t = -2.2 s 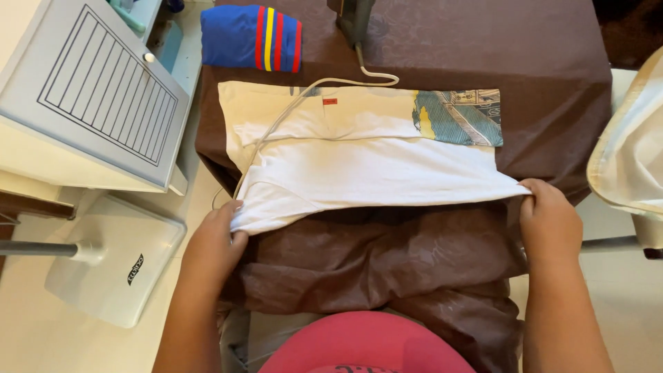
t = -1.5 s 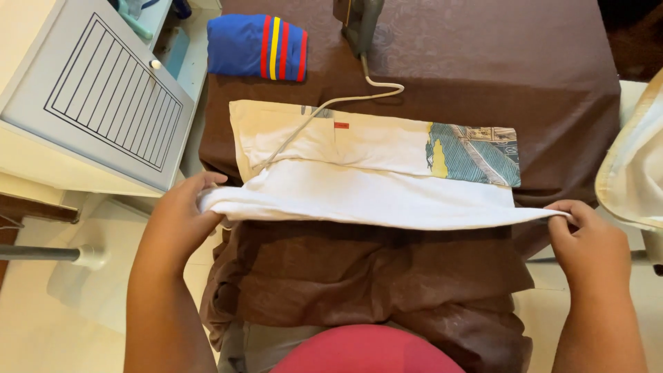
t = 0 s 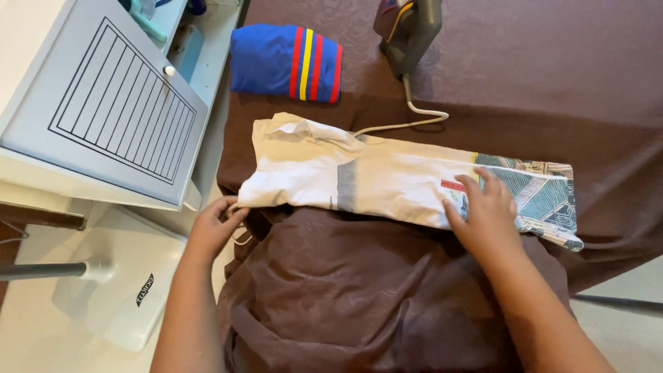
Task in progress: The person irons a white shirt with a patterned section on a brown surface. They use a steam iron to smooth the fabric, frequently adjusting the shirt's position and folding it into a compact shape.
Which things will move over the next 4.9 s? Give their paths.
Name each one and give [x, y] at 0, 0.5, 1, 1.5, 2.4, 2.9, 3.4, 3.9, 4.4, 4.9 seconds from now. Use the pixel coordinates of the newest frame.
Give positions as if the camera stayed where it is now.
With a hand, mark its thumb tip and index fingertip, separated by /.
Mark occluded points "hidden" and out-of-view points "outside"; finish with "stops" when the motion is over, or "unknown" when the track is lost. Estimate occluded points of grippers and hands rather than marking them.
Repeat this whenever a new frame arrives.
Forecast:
white shirt with patterned print: [404, 184] [401, 183] [400, 178] [400, 178] [400, 178] [400, 178] [407, 180] [400, 182] [405, 183] [401, 106]
white iron power cord: [368, 131] [368, 131] [254, 123] [260, 115] [307, 70] [342, 121] [322, 112] stops
left hand: [249, 213]/[246, 202] [240, 184]/[234, 197] [229, 128]/[224, 140] [232, 114]/[224, 127] [233, 65]/[242, 74] [226, 137]/[224, 129] [262, 181]/[243, 188] [221, 180]/[220, 191] [241, 191]/[242, 188] [166, 82]/[152, 69]
right hand: [448, 204]/[459, 178] [295, 216]/[293, 172] [294, 186]/[289, 178] [299, 181]/[292, 164] [294, 186]/[283, 161] [394, 195]/[393, 171] [547, 196]/[568, 206] [550, 195]/[554, 190] [554, 193]/[548, 168] [616, 115]/[623, 80]

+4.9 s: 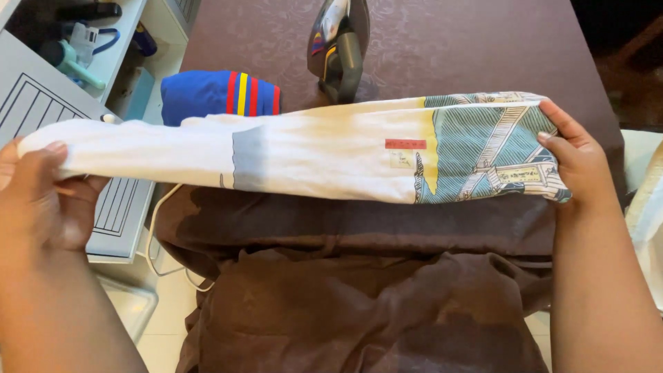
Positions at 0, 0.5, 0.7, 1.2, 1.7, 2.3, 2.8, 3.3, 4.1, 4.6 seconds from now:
white shirt with patterned print: [321, 153] [341, 204] [340, 205] [346, 208] [348, 206] [353, 202] [349, 206] stops
left hand: [64, 148]/[52, 134] [178, 242]/[177, 249] [167, 235]/[164, 239] [186, 245]/[183, 252] [187, 249]/[191, 254] [190, 257]/[185, 253] [239, 218]/[227, 204] [346, 230]/[334, 200] [379, 265]/[368, 205] [375, 257]/[373, 202]
right hand: [540, 140]/[542, 106] [484, 210]/[484, 194] [500, 219]/[496, 194] [497, 226]/[517, 214] [508, 237]/[513, 239] [508, 233]/[517, 248] [459, 213]/[478, 193] [375, 232]/[370, 201] [455, 227]/[472, 183] [419, 154]/[426, 127]

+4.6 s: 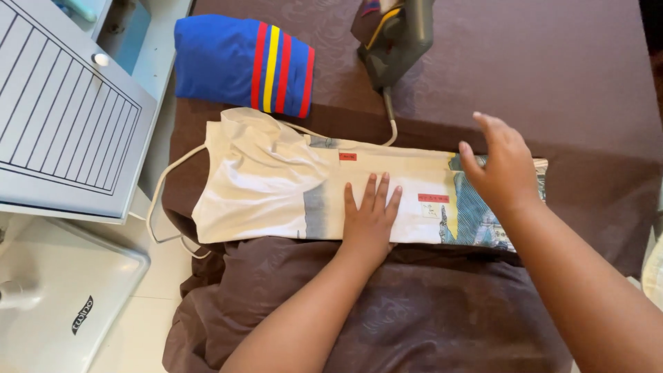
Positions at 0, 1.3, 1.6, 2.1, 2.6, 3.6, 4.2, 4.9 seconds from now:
dark grey steam iron: [394, 37] [622, 107] [518, 207] [401, 199] [392, 198] [455, 218] [469, 218] [488, 221]
white iron power cord: [295, 126] [401, 189] [360, 193] [317, 202] [319, 207] [359, 229] [364, 232] [369, 233]
left hand: [393, 244]/[399, 189] [373, 189]/[350, 158] [275, 143]/[218, 117] [276, 152]/[251, 134] [324, 168]/[307, 171] [367, 208]/[354, 172] stops
right hand: [465, 145]/[476, 117] [593, 123]/[624, 109] [500, 191]/[543, 175] [372, 198]/[388, 173] [368, 197]/[384, 174] [434, 207]/[468, 190] [447, 198]/[483, 193] [462, 201]/[505, 191]

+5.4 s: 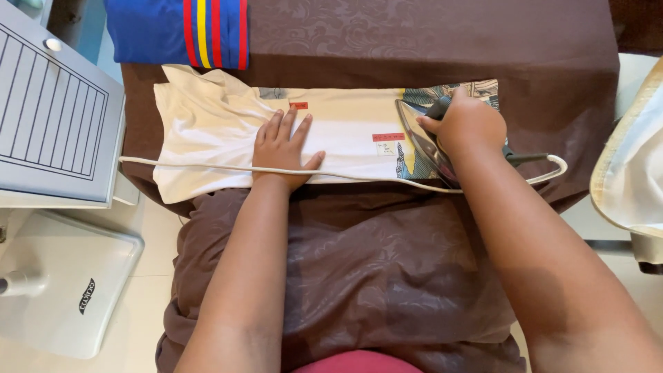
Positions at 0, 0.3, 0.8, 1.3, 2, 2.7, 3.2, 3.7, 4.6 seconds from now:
white shirt with patterned print: [334, 135] [334, 135] [334, 135] [334, 135] [334, 135] [334, 135] [334, 135] [334, 135] [319, 136]
dark grey steam iron: [440, 139] [448, 136] [459, 137] [495, 148] [516, 155] [538, 170] [492, 139] [362, 148] [367, 151]
white iron power cord: [331, 175] [333, 175] [332, 175] [341, 179] [348, 184] [344, 188] [345, 203] [294, 187] [293, 197]
left hand: [323, 155]/[309, 118] [322, 155]/[309, 118] [322, 156]/[309, 118] [322, 152]/[309, 116] [322, 153]/[309, 116] [323, 153]/[311, 115] [240, 144]/[214, 127] [131, 156]/[163, 170] [159, 184]/[136, 174]
right hand: [418, 121]/[457, 109] [426, 118]/[468, 108] [441, 117]/[487, 108] [479, 118]/[534, 118] [509, 125]/[559, 133] [538, 141]/[581, 148] [486, 117]/[525, 123] [338, 149]/[359, 130] [339, 128]/[370, 125]

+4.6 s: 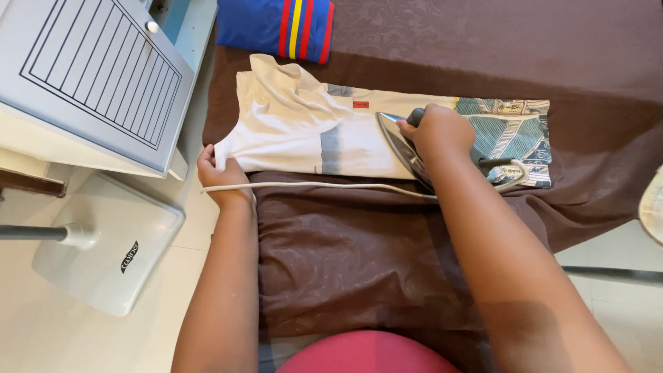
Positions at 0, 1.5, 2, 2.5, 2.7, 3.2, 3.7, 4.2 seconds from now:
dark grey steam iron: [423, 150] [401, 150] [379, 156] [379, 155] [373, 150] [318, 147] [275, 147] [268, 139]
white iron power cord: [347, 185] [335, 192] [325, 191] [319, 190] [316, 190] [299, 192] [281, 194] [279, 193]
left hand: [229, 158]/[210, 147] [226, 158]/[218, 142] [220, 160]/[205, 142] [217, 167]/[198, 153] [218, 165]/[199, 151] [217, 159]/[203, 145] [219, 164]/[208, 147] [219, 165]/[208, 148]
right hand: [401, 126]/[429, 127] [373, 142]/[399, 128] [353, 154]/[371, 139] [355, 159]/[374, 142] [347, 147]/[368, 133] [292, 143]/[314, 131] [250, 140]/[277, 132] [242, 127]/[271, 122]

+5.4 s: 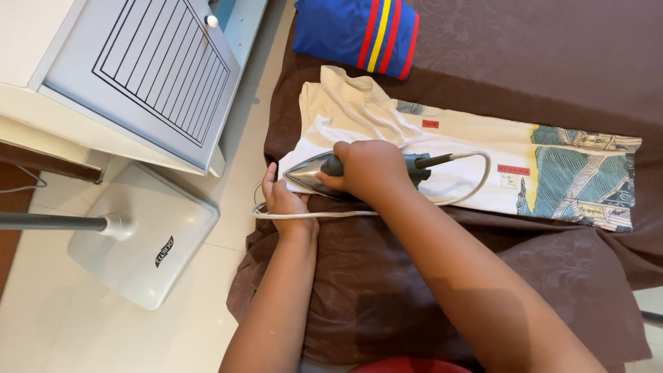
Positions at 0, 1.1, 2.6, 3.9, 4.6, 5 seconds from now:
dark grey steam iron: [347, 172] [396, 166] [486, 180] [497, 181] [451, 163] [454, 158]
white iron power cord: [347, 214] [360, 210] [423, 202] [430, 211] [416, 204] [417, 203]
left hand: [280, 179]/[271, 160] [275, 188]/[265, 169] [420, 179]/[409, 189] [398, 183]/[407, 191] [392, 187]/[406, 192] [392, 186]/[405, 192]
right hand: [322, 179]/[346, 161] [369, 157]/[392, 151] [462, 162]/[485, 157] [475, 163]/[494, 155] [430, 147]/[454, 144] [435, 140]/[456, 138]

